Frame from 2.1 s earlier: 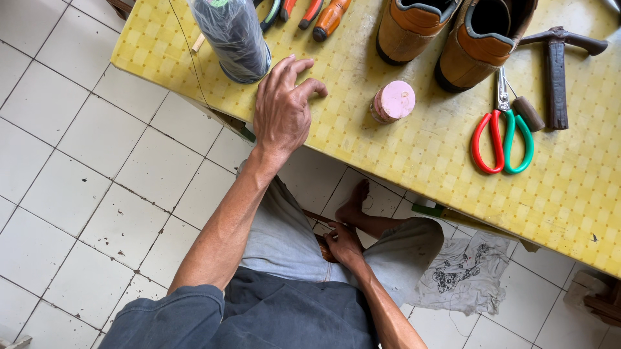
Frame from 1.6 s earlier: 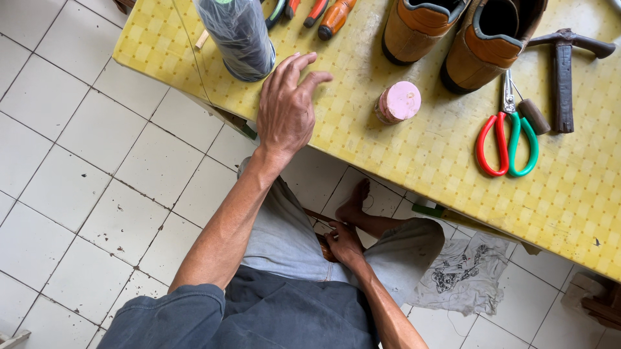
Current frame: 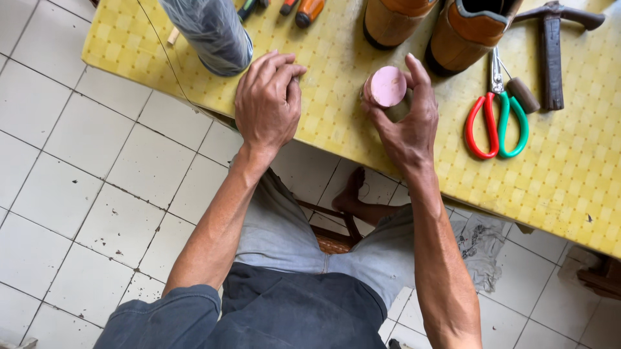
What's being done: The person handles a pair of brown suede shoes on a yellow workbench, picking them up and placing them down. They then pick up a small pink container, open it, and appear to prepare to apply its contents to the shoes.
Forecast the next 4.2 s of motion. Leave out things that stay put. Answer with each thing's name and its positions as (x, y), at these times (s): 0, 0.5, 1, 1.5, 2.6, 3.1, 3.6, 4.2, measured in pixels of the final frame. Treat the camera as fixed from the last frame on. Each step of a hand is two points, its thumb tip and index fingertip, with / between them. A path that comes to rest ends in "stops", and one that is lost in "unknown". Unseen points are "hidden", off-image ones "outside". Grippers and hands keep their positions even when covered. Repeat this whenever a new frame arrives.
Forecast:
small jar with pink lid: (385, 88) (393, 87) (396, 87) (402, 94) (397, 93) (412, 90) (415, 87) (398, 83)
right hand: (367, 109)/(412, 63) (376, 109)/(413, 71) (384, 109)/(411, 75) (401, 115)/(413, 82) (401, 120)/(418, 77) (417, 115)/(435, 71) (419, 114)/(441, 70) (395, 112)/(414, 78)

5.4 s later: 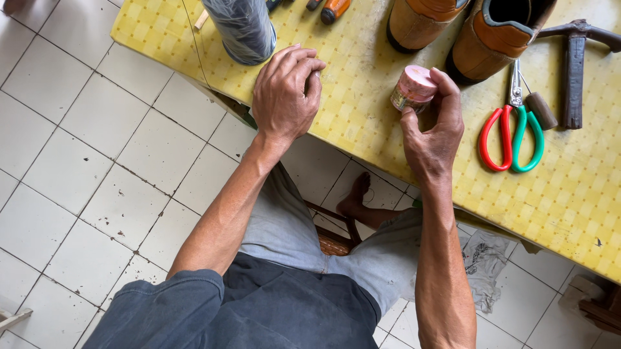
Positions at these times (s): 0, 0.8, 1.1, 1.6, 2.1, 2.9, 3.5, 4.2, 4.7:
small jar with pink lid: (413, 89) (411, 89) (409, 90) (405, 90) (403, 88) (402, 94) (400, 94) (411, 89) (411, 90)
left hand: (314, 79)/(323, 73) (333, 90)/(327, 80) (379, 94)/(383, 87) (388, 105)/(386, 96) (384, 103)/(380, 97) (382, 106)/(377, 105) (374, 102)/(373, 101) (359, 99)/(356, 99) (345, 95)/(345, 92)
right hand: (411, 117)/(432, 78) (404, 115)/(433, 79) (401, 115)/(430, 83) (395, 117)/(425, 83) (393, 119)/(419, 80) (392, 117)/(409, 88) (393, 122)/(408, 89) (398, 111)/(421, 83) (399, 111)/(423, 82)

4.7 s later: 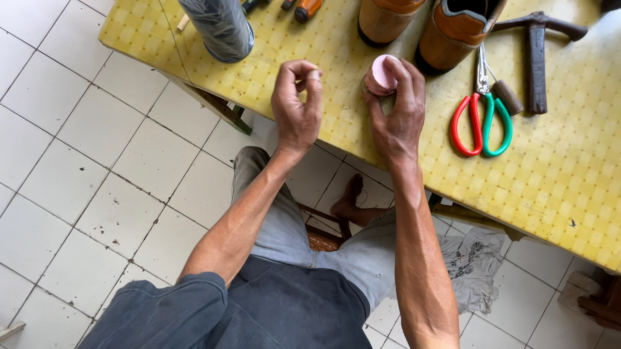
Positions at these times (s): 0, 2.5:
left hand: (315, 79)/(316, 77) (248, 260)/(233, 265)
right hand: (371, 96)/(389, 67) (420, 91)/(421, 85)

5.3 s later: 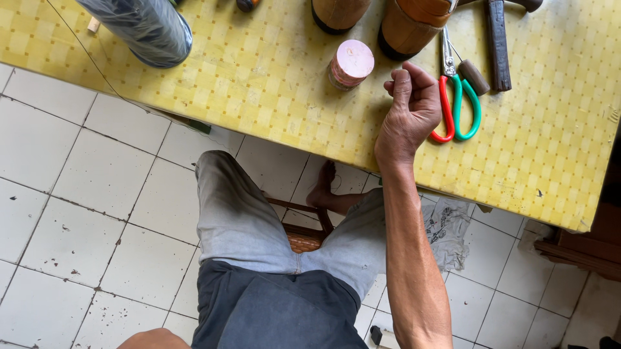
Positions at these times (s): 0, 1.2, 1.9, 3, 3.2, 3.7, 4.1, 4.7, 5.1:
right hand: (403, 77)/(407, 71) (399, 73)/(399, 68) (395, 84)/(398, 75) (407, 80)/(425, 60) (408, 79)/(425, 60) (407, 79)/(425, 59) (405, 79)/(424, 61) (404, 79)/(402, 67) (403, 81)/(400, 76)

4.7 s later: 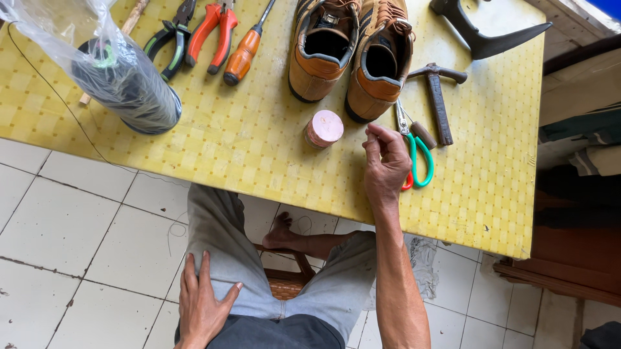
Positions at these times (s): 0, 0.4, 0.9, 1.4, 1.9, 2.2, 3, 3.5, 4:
left hand: (241, 290)/(205, 257) (241, 290)/(205, 258) (242, 292)/(206, 260) (241, 291)/(205, 259) (241, 290)/(206, 258) (241, 290)/(206, 259) (243, 289)/(207, 257) (244, 288)/(209, 257) (245, 286)/(230, 263)
right hand: (373, 141)/(371, 132) (373, 143)/(370, 140) (374, 144)/(374, 142) (374, 144)/(376, 142) (378, 143)/(377, 147) (383, 140)/(375, 149) (372, 139)/(373, 133) (372, 139)/(373, 132) (372, 144)/(370, 147)

